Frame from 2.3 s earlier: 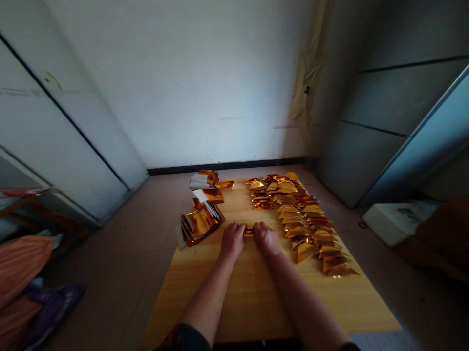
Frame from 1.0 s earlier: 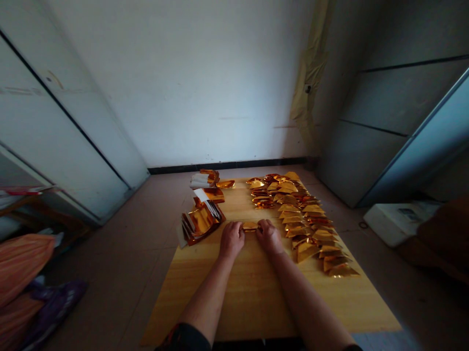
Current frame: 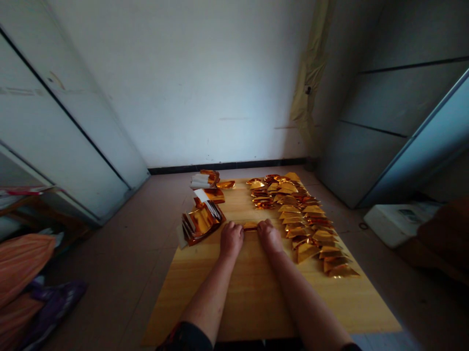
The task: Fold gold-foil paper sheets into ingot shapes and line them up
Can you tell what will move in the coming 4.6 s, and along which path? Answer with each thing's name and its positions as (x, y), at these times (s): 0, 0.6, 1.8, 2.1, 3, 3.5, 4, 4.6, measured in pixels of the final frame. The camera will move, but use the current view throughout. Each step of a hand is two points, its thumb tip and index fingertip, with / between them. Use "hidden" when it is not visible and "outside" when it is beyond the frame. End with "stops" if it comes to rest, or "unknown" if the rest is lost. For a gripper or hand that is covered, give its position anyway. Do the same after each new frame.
gold foil paper ingot: (250, 226) (250, 229) (250, 229) (250, 228) (251, 227) (255, 224) (310, 206) (307, 200)
left hand: (240, 228)/(242, 232) (243, 228)/(246, 224) (241, 229)/(244, 222) (241, 229)/(245, 225) (241, 229)/(243, 226) (243, 232)/(242, 222) (240, 232)/(242, 225) (240, 232)/(243, 227)
right hand: (260, 226)/(260, 230) (257, 226)/(258, 229) (259, 226)/(257, 228) (260, 226)/(257, 227) (261, 226)/(258, 228) (266, 222)/(263, 224) (316, 208)/(315, 209) (312, 201)/(312, 202)

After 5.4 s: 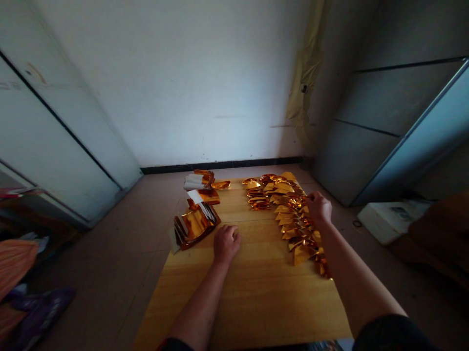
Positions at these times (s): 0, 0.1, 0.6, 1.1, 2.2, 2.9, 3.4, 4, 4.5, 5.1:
gold foil sheet with white back: hidden hidden hidden (198, 218) (230, 221) (242, 243) (248, 255) (245, 246) (244, 235) (242, 236)
left hand: (236, 234)/(239, 229) (235, 233)/(239, 229) (224, 229)/(227, 227) (207, 217)/(208, 218) (216, 228)/(217, 230) (235, 265)/(240, 267) (231, 263)/(244, 254) (233, 265)/(243, 255) (233, 239)/(231, 226) (233, 244)/(234, 231)
right hand: (308, 200)/(307, 199) (297, 200)/(295, 199) (252, 232)/(246, 233) (254, 231)/(249, 231) (262, 218)/(250, 219) (251, 227)/(245, 228) (244, 230)/(238, 228) (252, 267)/(245, 252) (255, 235)/(255, 224) (257, 235)/(254, 224)

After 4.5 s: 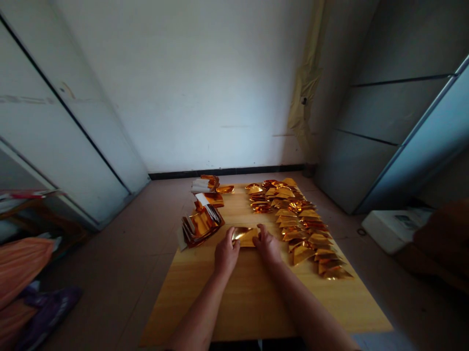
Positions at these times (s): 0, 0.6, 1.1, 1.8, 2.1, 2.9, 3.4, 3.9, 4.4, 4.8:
left hand: (236, 241)/(234, 228) (236, 245)/(237, 233) (240, 255)/(243, 256) (239, 239)/(236, 226) (239, 242)/(238, 236) (240, 241)/(238, 239) (243, 245)/(239, 234) (241, 248)/(238, 235) (233, 249)/(238, 235) (240, 252)/(238, 235)
right hand: (257, 237)/(257, 227) (259, 238)/(256, 227) (258, 251)/(254, 250) (255, 236)/(256, 233) (255, 237)/(255, 237) (253, 233)/(255, 233) (251, 240)/(256, 234) (252, 246)/(254, 233) (262, 239)/(257, 233) (257, 249)/(252, 232)

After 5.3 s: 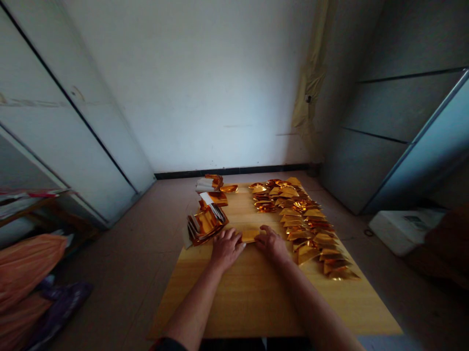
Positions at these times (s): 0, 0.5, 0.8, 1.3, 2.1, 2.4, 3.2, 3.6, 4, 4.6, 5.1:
left hand: (243, 243)/(242, 234) (237, 238)/(242, 236) (238, 235)/(243, 233) (237, 234)/(241, 232) (238, 233)/(240, 232) (239, 232)/(239, 233) (237, 233)/(239, 235) (242, 237)/(240, 237) (240, 237)/(240, 236) (237, 239)/(240, 233) (236, 239)/(241, 231)
right hand: (258, 242)/(255, 241) (257, 238)/(257, 240) (259, 235)/(257, 237) (257, 231)/(258, 233) (259, 228)/(259, 230) (258, 228)/(259, 230) (258, 230)/(258, 232) (248, 237)/(257, 230) (258, 236)/(259, 232) (261, 235)/(257, 230) (264, 237)/(259, 236)

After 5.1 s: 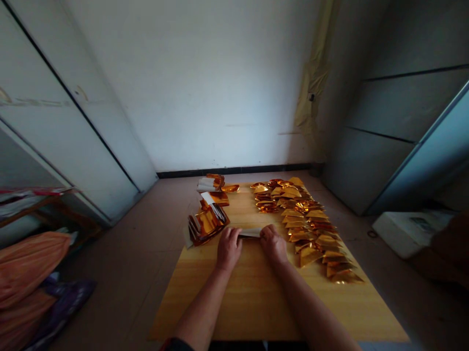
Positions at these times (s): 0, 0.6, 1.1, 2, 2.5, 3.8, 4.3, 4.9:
left hand: (237, 239)/(242, 231) (238, 239)/(243, 240) (240, 240)/(243, 241) (239, 238)/(244, 238) (237, 239)/(243, 234) (237, 236)/(240, 235) (239, 237)/(242, 237) (241, 242)/(245, 243)
right hand: (266, 237)/(261, 237) (267, 239)/(259, 231) (258, 241)/(253, 239) (261, 236)/(258, 234) (262, 236)/(260, 235) (263, 234)/(262, 235) (263, 234)/(262, 234) (254, 234)/(259, 232)

